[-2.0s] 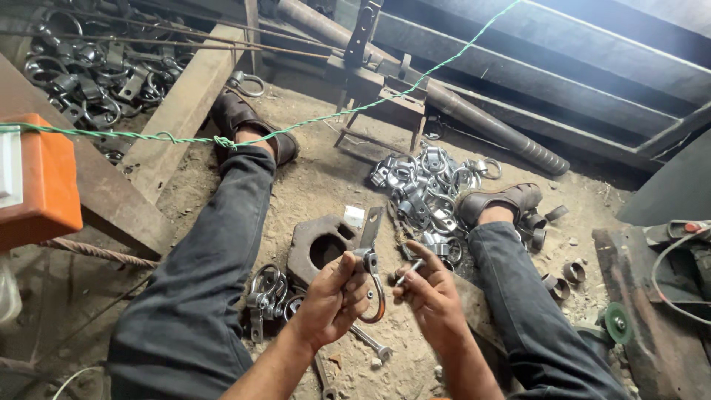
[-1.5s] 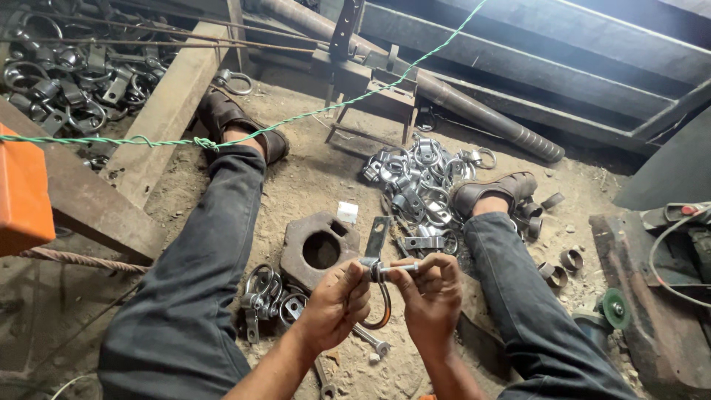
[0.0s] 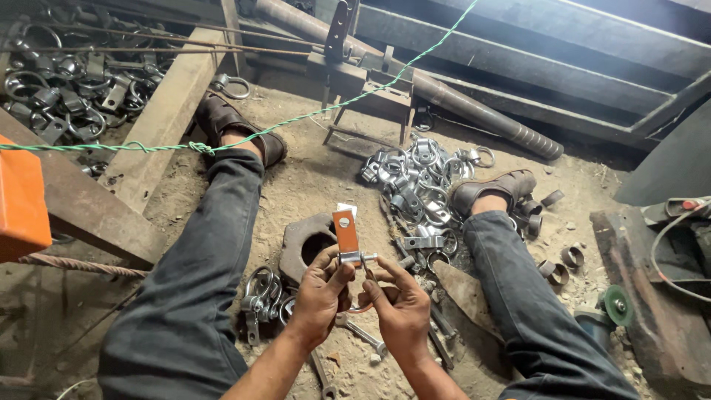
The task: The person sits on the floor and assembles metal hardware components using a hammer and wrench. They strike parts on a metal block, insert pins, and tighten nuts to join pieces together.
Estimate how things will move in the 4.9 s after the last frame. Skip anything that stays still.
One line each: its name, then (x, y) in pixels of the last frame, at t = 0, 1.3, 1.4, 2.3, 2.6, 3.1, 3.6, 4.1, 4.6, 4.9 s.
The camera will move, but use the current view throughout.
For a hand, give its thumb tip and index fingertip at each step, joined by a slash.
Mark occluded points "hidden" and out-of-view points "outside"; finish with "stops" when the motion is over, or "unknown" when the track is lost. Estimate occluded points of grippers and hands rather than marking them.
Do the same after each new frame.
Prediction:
chrome ring shackle with flat bracket: (350, 262) (362, 261) (363, 261) (357, 271) (350, 273) (354, 275) (374, 303) (377, 310) (373, 300) (371, 302)
small steel nut: hidden hidden hidden hidden (365, 288) (374, 284) (388, 305) (394, 312) (386, 303) (384, 304)
left hand: (348, 265)/(354, 252) (362, 266)/(368, 255) (364, 267)/(368, 260) (354, 258)/(360, 267) (344, 252)/(352, 267) (352, 258)/(356, 268) (377, 283)/(382, 291) (382, 291)/(384, 295) (379, 282)/(380, 292) (376, 281)/(379, 291)
right hand: (369, 286)/(378, 259) (375, 283)/(380, 259) (375, 283)/(378, 259) (398, 280)/(397, 273) (373, 296)/(374, 287) (372, 283)/(379, 276) (396, 311)/(395, 297) (403, 305)/(401, 304) (423, 295)/(395, 298) (423, 301)/(395, 298)

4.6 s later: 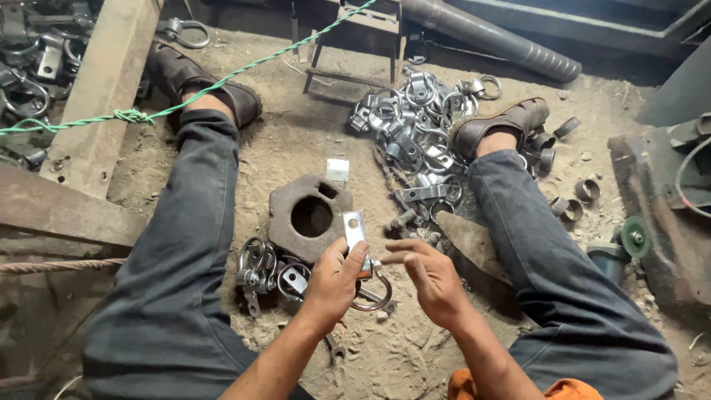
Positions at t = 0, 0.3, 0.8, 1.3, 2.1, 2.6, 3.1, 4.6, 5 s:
chrome ring shackle with flat bracket: (362, 263) (360, 265) (366, 264) (371, 258) (374, 262) (352, 238) (353, 237) (358, 272) (352, 261)
small steel nut: (377, 264) (375, 266) (382, 262) (386, 259) (375, 247) (368, 240) (368, 240) (360, 272) (355, 261)
silver open-ended wrench: (370, 297) (370, 297) (370, 297) (370, 297) (370, 297) (370, 297) (362, 290) (392, 283) (385, 283)
left hand: (366, 244)/(370, 252) (363, 244)/(368, 252) (362, 244)/(371, 256) (380, 267)/(375, 250) (378, 270)/(378, 245) (355, 232)/(361, 235) (354, 232)/(362, 239) (347, 239)/(351, 266) (339, 232)/(353, 257)
right hand: (414, 256)/(386, 259) (414, 262)/(384, 259) (385, 268)/(378, 259) (389, 260)/(391, 261) (390, 259)/(381, 260) (379, 271)/(384, 267) (370, 292)/(376, 294) (389, 294)/(382, 274) (377, 285)/(372, 270)

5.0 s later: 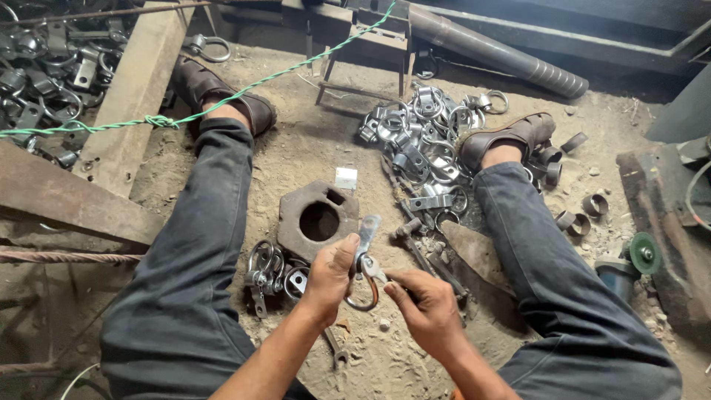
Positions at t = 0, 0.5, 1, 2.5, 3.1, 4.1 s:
chrome ring shackle with flat bracket: (363, 264) (346, 237) (364, 273) (365, 263) (352, 248) (365, 273)
small steel nut: (367, 264) (358, 250) (367, 273) (369, 264) (359, 258) (370, 274)
left hand: (351, 236)/(365, 261) (344, 244)/(344, 250) (352, 241)/(361, 269) (352, 237)/(363, 263) (339, 235)/(348, 256) (357, 243)/(361, 270)
right hand: (386, 288)/(383, 274) (398, 281)/(384, 285) (398, 290)/(400, 277) (383, 285)/(401, 303) (397, 282)/(401, 314) (386, 288)/(413, 303)

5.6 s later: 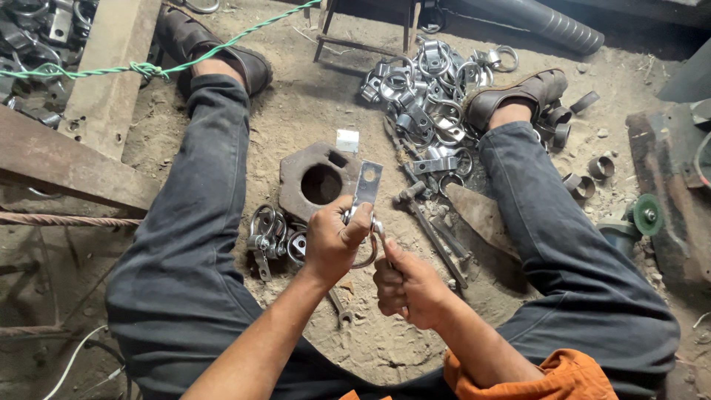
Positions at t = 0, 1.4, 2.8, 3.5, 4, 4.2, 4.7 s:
chrome ring shackle with flat bracket: (364, 218) (367, 226) (367, 229) (364, 221) (364, 226) (366, 237) (371, 255)
small steel nut: (378, 227) (373, 232) (373, 234) (372, 232) (370, 232) (372, 236) (379, 251)
silver open-ended wrench: (391, 264) (390, 259) (392, 259) (391, 256) (402, 254) (401, 250) (407, 256)
left hand: (369, 207)/(364, 223) (356, 209)/(362, 233) (351, 208)/(363, 235) (352, 212)/(352, 235) (349, 209)/(354, 231) (355, 208)/(363, 237) (373, 224)/(372, 249)
right hand: (392, 237)/(404, 278) (387, 252)/(401, 280) (387, 254)/(404, 281) (392, 252)/(408, 284) (396, 255)/(416, 277) (391, 256)/(415, 266) (399, 263)/(425, 267)

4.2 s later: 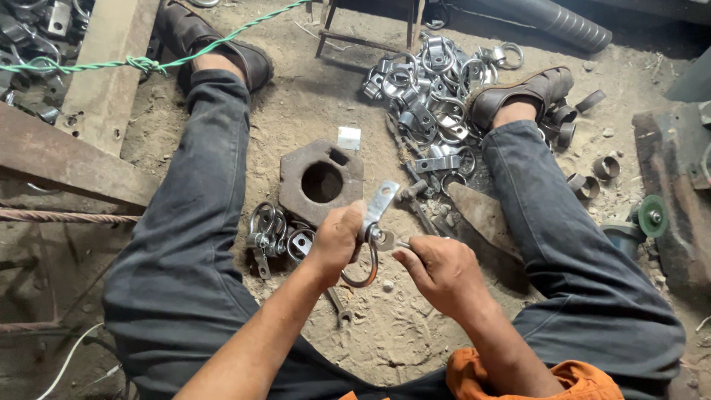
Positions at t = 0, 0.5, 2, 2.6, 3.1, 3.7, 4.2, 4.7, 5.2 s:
chrome ring shackle with flat bracket: (370, 233) (375, 251) (382, 219) (374, 240) (375, 239) (374, 226) (370, 216) (360, 209) (387, 213)
small steel nut: (375, 232) (383, 248) (392, 236) (379, 240) (381, 238) (381, 230) (378, 230) (370, 211) (402, 205)
silver open-ended wrench: (405, 247) (412, 253) (401, 289) (410, 253) (407, 252) (400, 253) (394, 268) (421, 225) (442, 217)
left hand: (359, 203)/(367, 233) (377, 220)/(376, 245) (369, 217)/(362, 227) (369, 209)/(369, 239) (369, 208)/(375, 236) (360, 199)/(370, 228) (354, 202)/(357, 229) (343, 187)/(359, 211) (396, 239)/(393, 175)
right hand: (395, 253)/(420, 263) (403, 260)/(429, 265) (404, 259)/(407, 298) (401, 258)/(429, 270) (399, 252)/(423, 266) (396, 249)/(413, 276) (393, 248)/(404, 283) (388, 248)/(394, 235) (408, 226)/(406, 213)

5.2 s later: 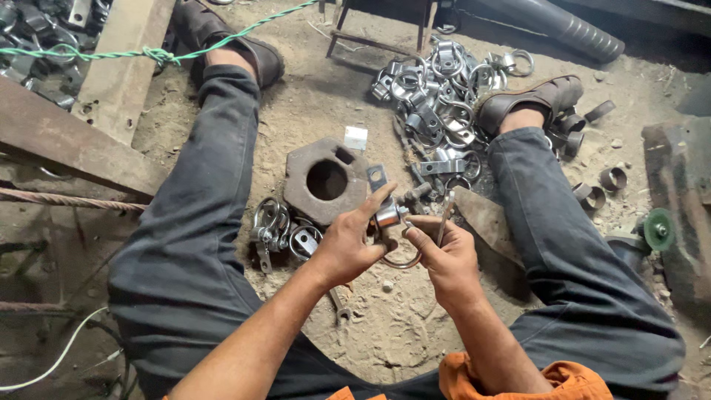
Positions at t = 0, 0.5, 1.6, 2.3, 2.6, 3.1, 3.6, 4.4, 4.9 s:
chrome ring shackle with flat bracket: (389, 219) (392, 230) (379, 230) (424, 235) (431, 237) (442, 231) (422, 225) (402, 227) (398, 231)
small steel nut: (403, 211) (401, 214) (393, 212) (443, 209) (452, 210) (466, 205) (440, 203) hidden hidden
silver open-ended wrench: (443, 224) (447, 227) (412, 227) (462, 227) (472, 228) (480, 228) (456, 217) (432, 227) (421, 237)
dark rusty wrench: (339, 306) (339, 306) (339, 306) (337, 309) (334, 301) (370, 287) (372, 220) (368, 240) (370, 236)
left hand: (396, 245)/(395, 181) (385, 236)/(389, 194) (393, 228)/(389, 210) (339, 299)/(318, 290) (333, 297)/(318, 295) (378, 264)/(369, 267) (370, 223)/(375, 214) (380, 208)/(398, 199) (379, 212)/(389, 207)
right hand: (409, 233)/(407, 219) (411, 234)/(408, 222) (391, 236)/(384, 237) (437, 232)/(431, 228) (447, 234)/(439, 229) (457, 229)/(448, 224) (436, 220)/(428, 221) (408, 229)/(408, 227) (402, 237)/(405, 236)

